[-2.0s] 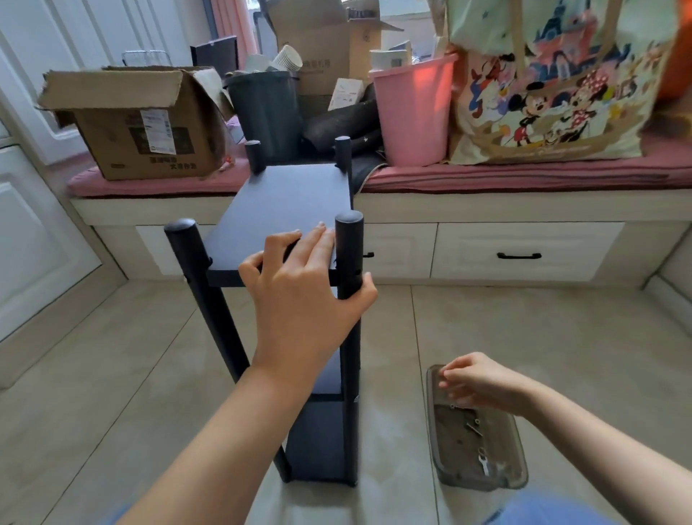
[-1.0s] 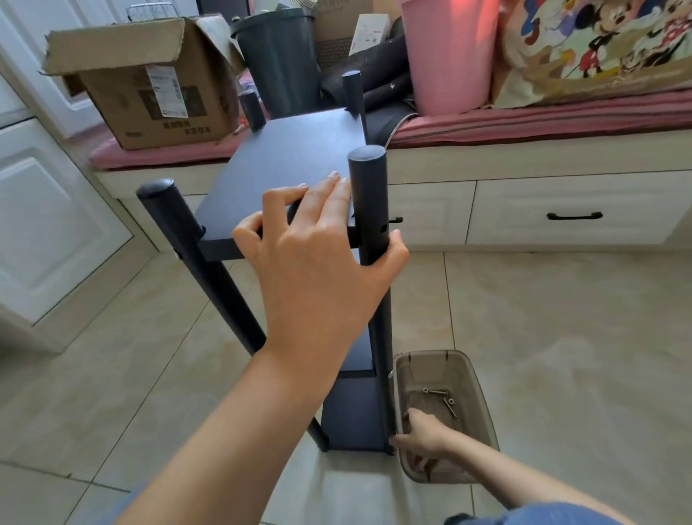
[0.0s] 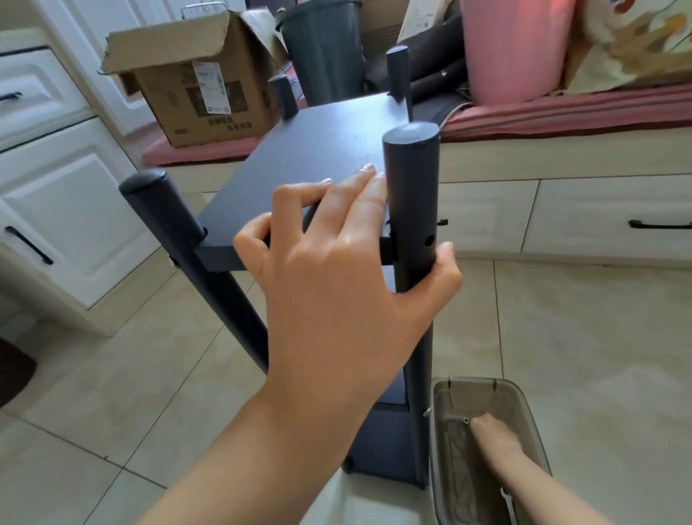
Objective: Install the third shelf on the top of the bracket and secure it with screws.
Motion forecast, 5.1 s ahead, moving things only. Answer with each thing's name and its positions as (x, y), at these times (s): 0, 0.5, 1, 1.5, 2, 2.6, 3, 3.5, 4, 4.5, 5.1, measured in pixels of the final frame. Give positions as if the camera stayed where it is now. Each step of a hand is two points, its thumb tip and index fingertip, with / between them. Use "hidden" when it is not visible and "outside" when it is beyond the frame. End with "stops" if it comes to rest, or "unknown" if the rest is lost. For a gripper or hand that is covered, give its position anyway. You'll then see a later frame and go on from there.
black three-tier shelf rack: (346, 281) (340, 299) (323, 323) (268, 342) (307, 332) (309, 327) (304, 329) (299, 332) (290, 335) stops
silver screw: (506, 454) (477, 462) (428, 370) (442, 270) (418, 269) (408, 259) (398, 257) (401, 253) (387, 257) (400, 250) (392, 247)
left hand: (444, 236)/(398, 212) (444, 235)/(395, 201) (444, 271)/(384, 197) (331, 242)/(348, 334) (359, 243)/(390, 228) (364, 233)/(407, 232) (362, 233)/(407, 234) (363, 233)/(403, 231) (360, 227)/(399, 226) (358, 228)/(397, 221) (363, 225)/(399, 221)
right hand: (472, 425)/(465, 428) (482, 420)/(472, 401) (440, 345)/(449, 350) (484, 279)/(486, 282) (474, 278)/(484, 282) (459, 262)/(464, 268) (445, 265)/(456, 267) (443, 260)/(453, 258) (430, 245)/(434, 251) (424, 257)/(450, 238) (422, 245)/(430, 242)

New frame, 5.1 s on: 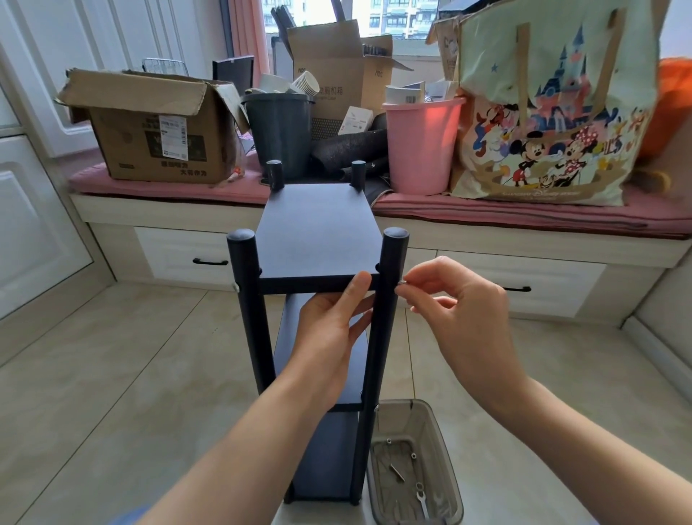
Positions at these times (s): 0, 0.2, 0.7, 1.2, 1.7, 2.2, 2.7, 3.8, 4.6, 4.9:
left hand: (370, 273)/(388, 272) (368, 272)/(387, 267) (366, 273)/(380, 273) (363, 273)/(377, 273) (363, 274)/(381, 276) (363, 277)/(378, 276) (361, 282)/(372, 282) (366, 278)/(378, 275) (357, 278)/(366, 275) (357, 295)/(350, 302)
right hand: (398, 285)/(402, 284) (398, 287)/(400, 282) (398, 284)/(403, 283) (401, 289)/(406, 289) (400, 286)/(405, 287) (396, 290)/(402, 285) (397, 292)/(402, 286) (397, 286)/(398, 285) (394, 286)/(397, 274) (394, 286)/(389, 278)

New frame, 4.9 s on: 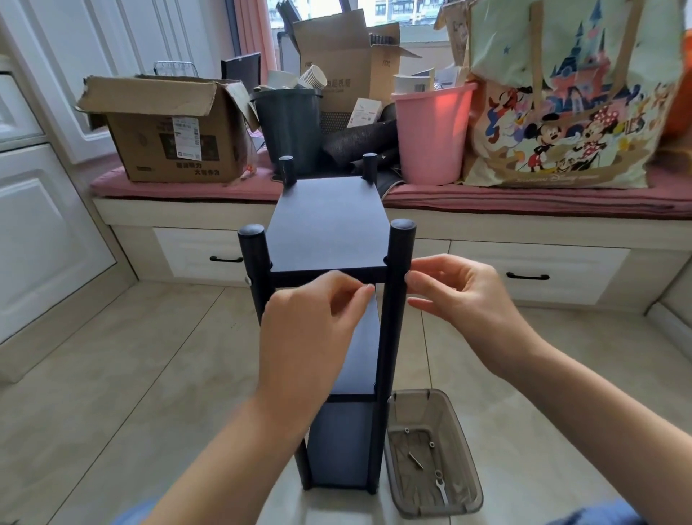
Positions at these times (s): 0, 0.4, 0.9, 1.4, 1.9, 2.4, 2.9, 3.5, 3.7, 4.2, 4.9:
black three-tier shelf rack: (332, 327) (333, 326) (329, 325) (333, 323) (350, 317) (361, 312) (364, 304) (365, 306) (367, 304) (368, 304) (352, 321)
small silver nut: (408, 431) (408, 431) (408, 431) (408, 431) (408, 431) (408, 431) hidden hidden hidden hidden (403, 346)
left hand: (372, 285)/(366, 292) (367, 286)/(368, 244) (370, 282)/(366, 243) (404, 272)/(374, 245) (402, 268)/(375, 248) (404, 266)/(380, 244) (408, 267)/(383, 251) (408, 267)/(384, 252) (411, 267)/(385, 251) (410, 268)/(386, 252) (412, 266)/(381, 244)
right hand: (409, 275)/(403, 268) (407, 276)/(401, 278) (401, 277)/(400, 282) (418, 272)/(401, 282) (425, 378)/(421, 379) (417, 441)/(418, 441) (405, 432)/(403, 429) (403, 441)/(396, 432) (402, 434)/(398, 427) (404, 428)/(401, 438) (407, 345)/(397, 349)

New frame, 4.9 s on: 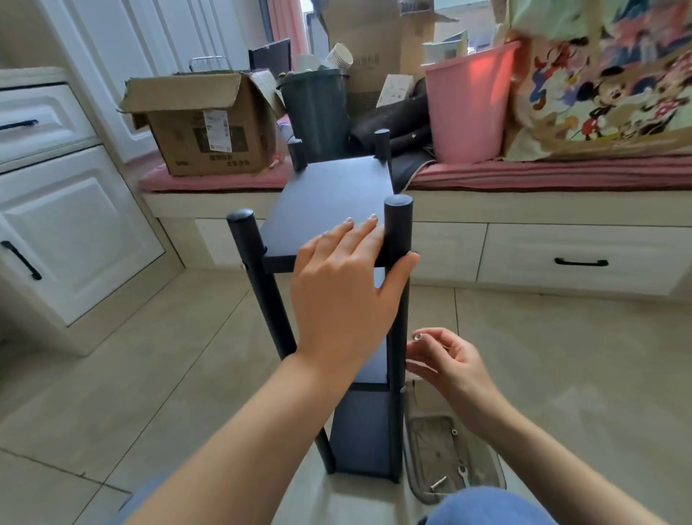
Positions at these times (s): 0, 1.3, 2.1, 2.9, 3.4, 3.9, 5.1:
black three-tier shelf rack: (346, 308) (154, 375) (194, 392) (196, 397) (204, 390) (213, 388) (203, 390)
small silver nut: (416, 337) hidden (172, 423) (154, 449) (143, 461) (131, 465) hidden
left hand: (410, 249)/(380, 227) (25, 396)/(39, 388) (86, 474)/(104, 472) (96, 500)/(86, 470) (100, 499)/(132, 442) (106, 505)/(122, 458) (107, 504)/(122, 461)
right hand: (420, 335)/(410, 339) (168, 376)/(169, 379) (183, 425)/(183, 426) (163, 452)/(162, 452) (147, 469)/(146, 467) (135, 471)/(135, 473) (111, 490)/(110, 491)

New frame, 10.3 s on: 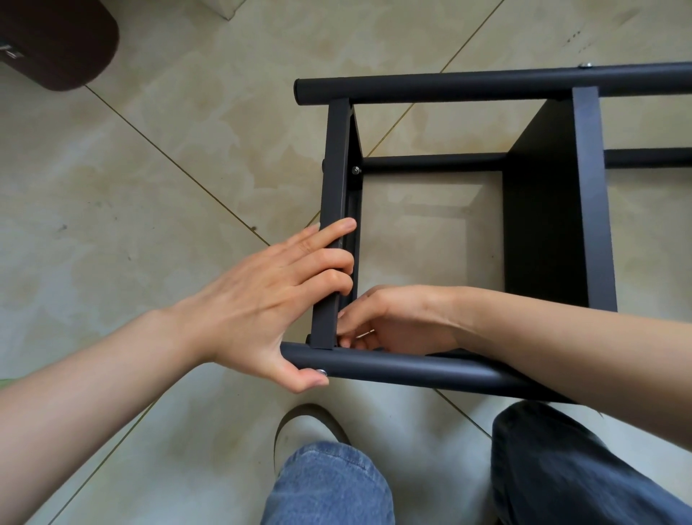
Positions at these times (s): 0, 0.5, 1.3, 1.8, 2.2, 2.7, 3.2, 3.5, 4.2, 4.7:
black three-tier shelf rack: (545, 225) (545, 225) (552, 233) (570, 252) (583, 251) (658, 241) hidden hidden hidden hidden
silver screw: (321, 372) (321, 373) (316, 390) (330, 418) (330, 418) (330, 418) (330, 418) (330, 418) (330, 418) hidden
left hand: (334, 369)/(340, 288) (335, 369)/(340, 287) (330, 371)/(351, 272) (321, 382)/(264, 293) (364, 350)/(351, 335) (348, 327)/(358, 333) unknown
right hand: (331, 337)/(333, 341) (334, 340)/(341, 343) (336, 335)/(338, 350) (388, 374)/(371, 356) (397, 364)/(384, 358) (448, 361)/(418, 359) unknown

